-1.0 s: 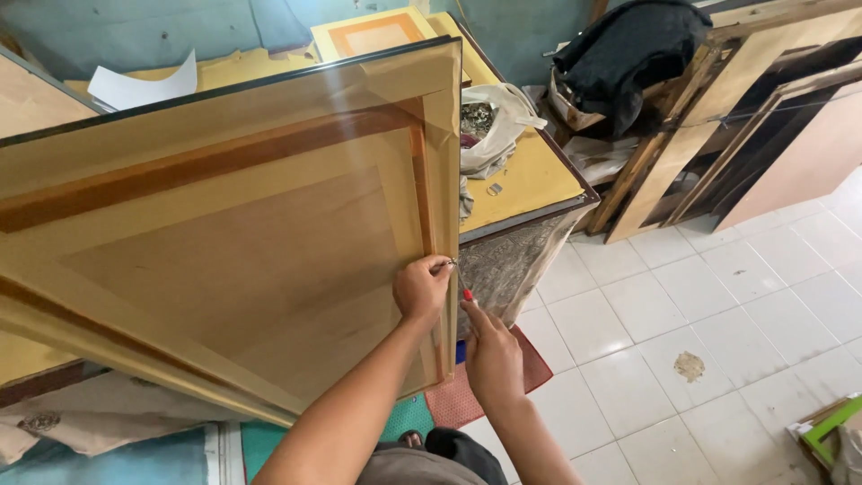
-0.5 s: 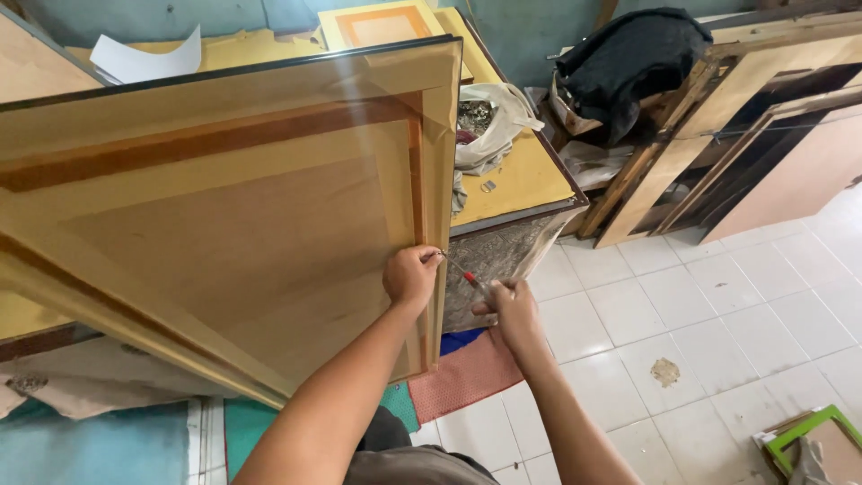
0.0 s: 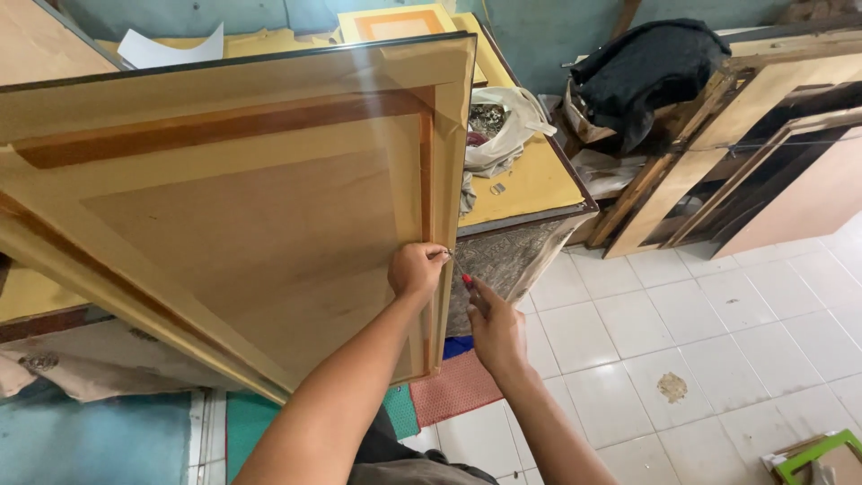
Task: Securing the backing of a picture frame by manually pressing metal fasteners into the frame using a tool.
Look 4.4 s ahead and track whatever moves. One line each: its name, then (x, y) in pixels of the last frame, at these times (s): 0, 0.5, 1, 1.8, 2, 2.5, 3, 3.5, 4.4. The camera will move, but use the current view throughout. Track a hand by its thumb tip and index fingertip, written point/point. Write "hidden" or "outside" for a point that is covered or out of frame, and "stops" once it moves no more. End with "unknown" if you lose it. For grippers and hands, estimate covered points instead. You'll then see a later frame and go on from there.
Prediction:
right hand: (471, 311)/(471, 281) (455, 304)/(477, 303) (472, 298)/(483, 278) (472, 317)/(464, 278) (465, 302)/(480, 285) (462, 323)/(470, 289) (467, 296)/(463, 281) (463, 317)/(474, 287) (464, 279)/(470, 291)

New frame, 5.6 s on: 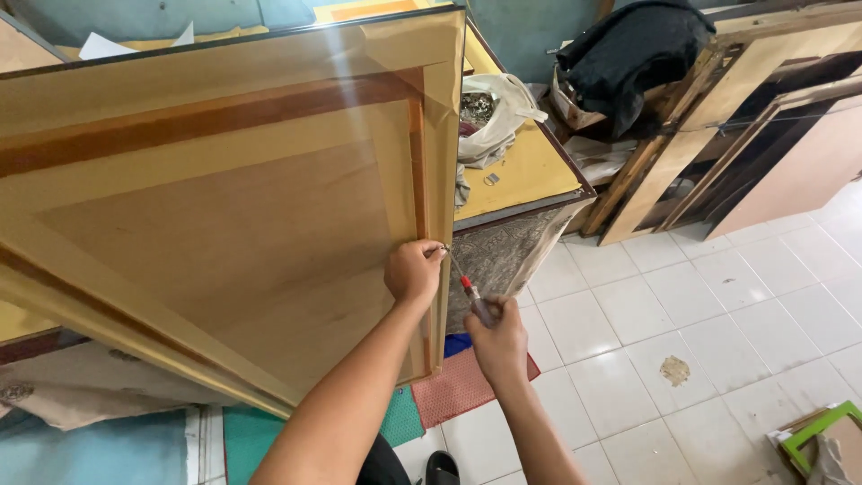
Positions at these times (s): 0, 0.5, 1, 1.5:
right hand: (466, 319)/(486, 300) (467, 300)/(480, 271) (480, 292)/(488, 299) (475, 288)/(493, 262)

